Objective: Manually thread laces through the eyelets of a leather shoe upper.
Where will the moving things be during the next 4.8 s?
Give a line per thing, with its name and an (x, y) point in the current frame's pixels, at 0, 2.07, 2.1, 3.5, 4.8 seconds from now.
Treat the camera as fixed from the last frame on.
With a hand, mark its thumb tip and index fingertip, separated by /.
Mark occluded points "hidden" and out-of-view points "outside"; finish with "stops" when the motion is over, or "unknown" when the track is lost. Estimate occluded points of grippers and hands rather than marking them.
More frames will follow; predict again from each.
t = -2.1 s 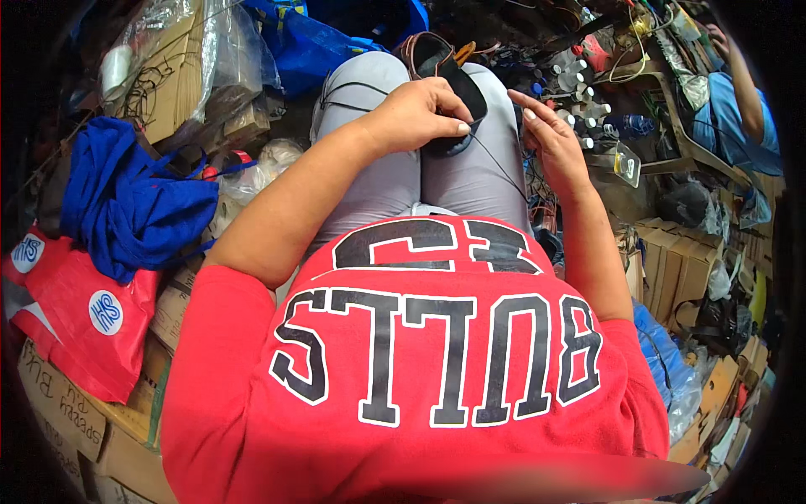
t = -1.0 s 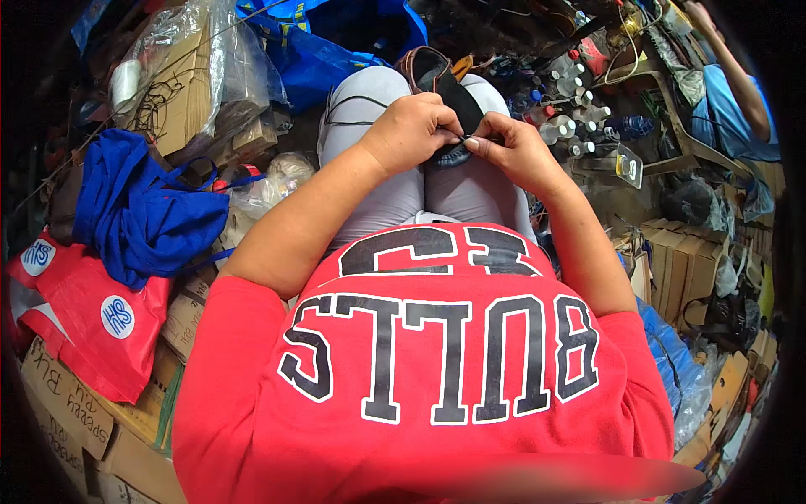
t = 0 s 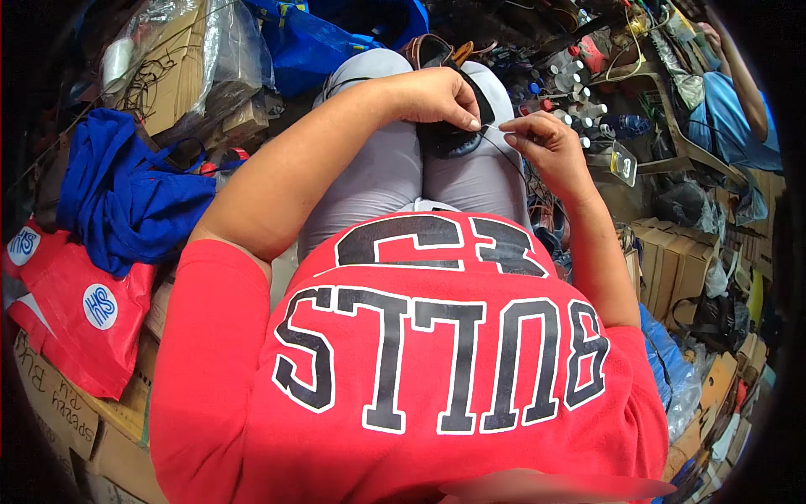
thin black lace: (491, 134) (475, 122) (475, 122) (454, 129) (393, 94)
left hand: (476, 131)/(472, 126) (454, 132)/(474, 123) (452, 131)/(472, 120) (407, 130)/(416, 112) (349, 100)/(351, 99)
right hand: (511, 140)/(505, 128) (504, 128)/(479, 127) (504, 126)/(479, 126) (483, 156)/(487, 144) (564, 146)/(549, 137)

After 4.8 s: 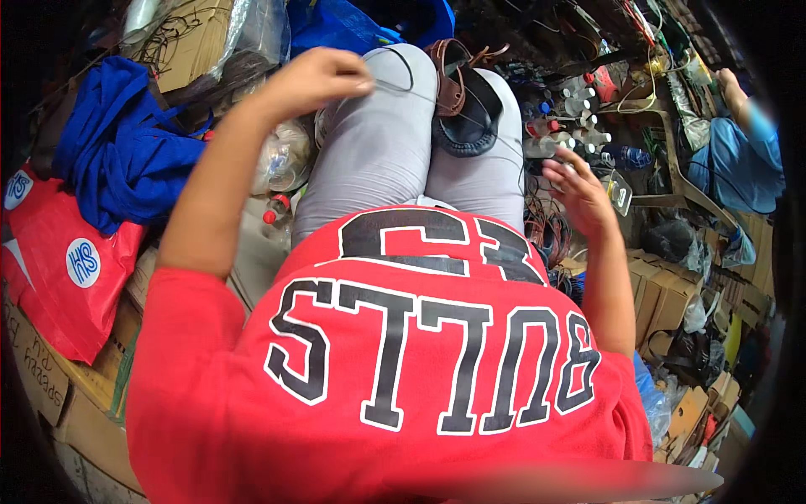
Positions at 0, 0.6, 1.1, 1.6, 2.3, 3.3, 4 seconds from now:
thin black lace: (413, 91) (457, 116) (487, 106) (491, 129) (514, 146) (496, 137) (499, 136)
left hand: (369, 89)/(370, 88) (455, 56)/(424, 45) (453, 31)/(440, 17) (471, 162)/(460, 144) (472, 145)/(467, 136) (485, 124)/(491, 119) (478, 132)/(493, 129)
right hand: (568, 166)/(554, 155) (483, 127)/(491, 125) (488, 119)/(493, 136) (508, 117)/(511, 134) (563, 170)/(562, 166) (514, 158)/(506, 140) (519, 146)/(507, 137)

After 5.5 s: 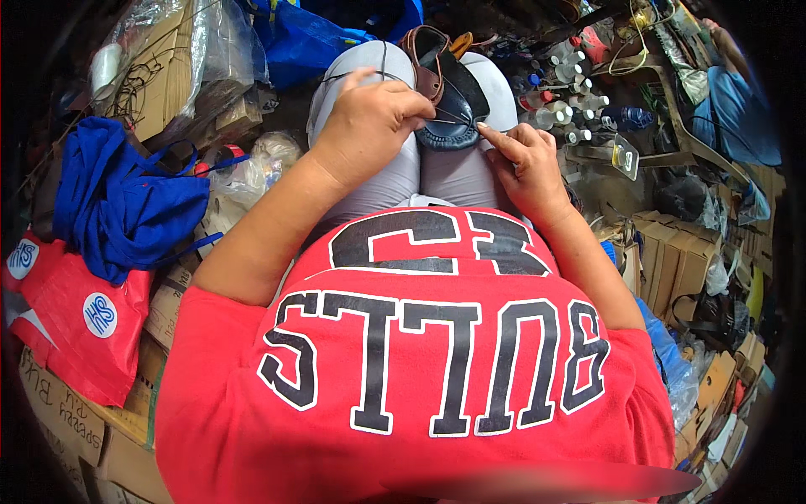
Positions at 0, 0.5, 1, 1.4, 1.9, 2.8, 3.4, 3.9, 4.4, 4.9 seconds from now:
thin black lace: (460, 121) (471, 124) (470, 124) (472, 124) (470, 124) (471, 124) (470, 121) (465, 117) (469, 121) (488, 123)
left hand: (417, 117)/(426, 116) (435, 119)/(453, 116) (435, 119)/(451, 118) (446, 118)/(457, 116) (438, 123)/(451, 118) (439, 119)/(452, 118) (451, 114)/(460, 115) (434, 121)/(443, 113) (459, 123)/(461, 114) (453, 113)/(455, 107)
right hand: (496, 156)/(480, 130) (524, 139)/(487, 124) (520, 138)/(486, 124) (519, 138)/(483, 124) (512, 144)/(483, 126) (510, 142)/(484, 125) (508, 137)/(480, 122) (491, 135)/(480, 115) (480, 129)/(479, 122) (505, 136)/(508, 132)

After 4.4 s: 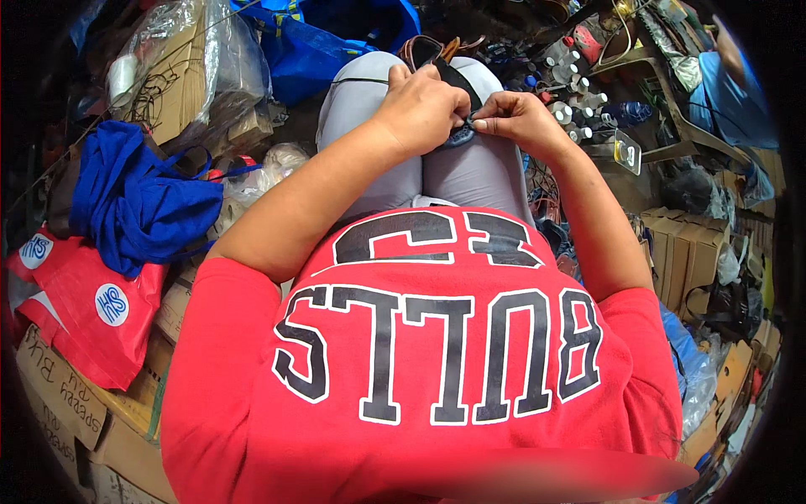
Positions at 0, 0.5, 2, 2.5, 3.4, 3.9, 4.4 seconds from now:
thin black lace: (467, 121) (485, 122) (470, 121) (418, 105) (479, 120) stops
left hand: (458, 122)/(460, 114) (452, 113)/(453, 108) (365, 80)/(372, 91) (52, 165)/(45, 173) (467, 120)/(464, 115) (463, 122)/(468, 120) (453, 127)/(475, 125)
right hand: (478, 127)/(477, 121) (503, 133)/(506, 130) (556, 87)/(539, 100) (659, 241)/(662, 240) (495, 124)/(489, 118) (493, 136)/(484, 126) (502, 135)/(480, 127)

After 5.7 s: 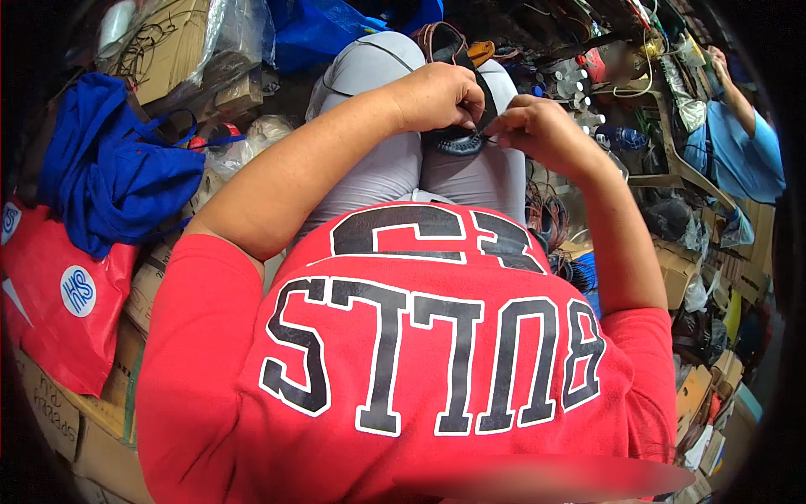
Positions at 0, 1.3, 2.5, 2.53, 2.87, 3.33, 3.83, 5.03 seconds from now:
black and brown leather shoe upper: (456, 91) (444, 84) (452, 90) (452, 90) (458, 91) (460, 68) (463, 84) (468, 84)
thin black lace: (481, 134) (474, 101) (418, 151) (418, 151) (418, 151) (418, 151) (506, 124) (507, 141)
left hand: (466, 125)/(474, 115) (392, 13)/(391, 60) (312, 30)/(317, 9) (317, 13)/outside (450, 47)/(410, 35) (405, 13)/(396, 9) (465, 152)/(460, 131) (466, 159)/(460, 139)
right hand: (504, 143)/(492, 130) (552, 82)/(547, 118) (575, 133)/(576, 110) (573, 111)/(572, 85) (482, 111)/(485, 100) (492, 98)/(495, 111) (525, 91)/(513, 104) (511, 142)/(518, 139)

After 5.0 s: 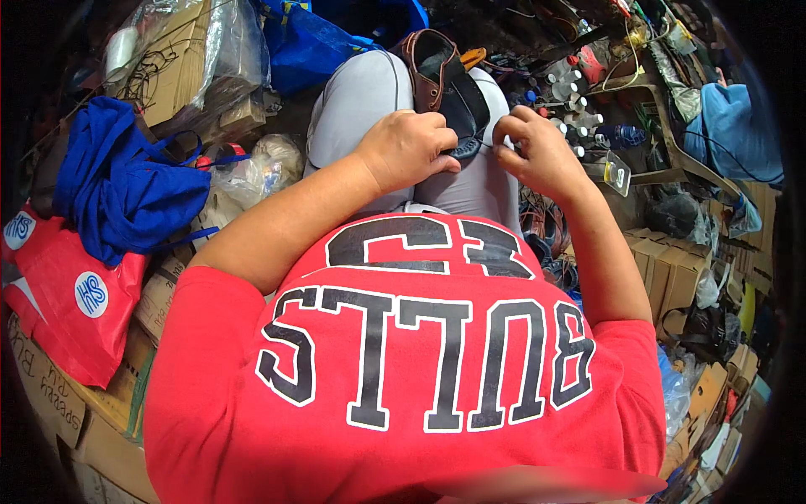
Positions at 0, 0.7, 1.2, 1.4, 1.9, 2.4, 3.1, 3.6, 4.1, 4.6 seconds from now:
black and brown leather shoe upper: (451, 93) (457, 94) (464, 80) (442, 83) (521, 43) (409, 81) (362, 107) (369, 110) stops
thin black lace: (484, 144) (495, 160) (527, 184) (508, 158) (506, 126) (497, 65) stops
left hand: (453, 166)/(447, 147) (458, 173)/(452, 153) (460, 162)/(448, 147) (454, 155)/(446, 135) (531, 57)/(517, 43) (349, 3)/outside (309, 40)/(322, 33) (323, 61)/(325, 36) (325, 63)/(327, 38) (313, 61)/(325, 38)
right hand: (496, 146)/(504, 143) (507, 177)/(525, 178) (542, 220)/(560, 232) (579, 230)/(578, 240) (508, 141)/(533, 86) (440, 6)/(404, 15) (381, 49)/(356, 55) (399, 121)/(386, 60) (409, 122)/(387, 60) (419, 105)/(387, 64)

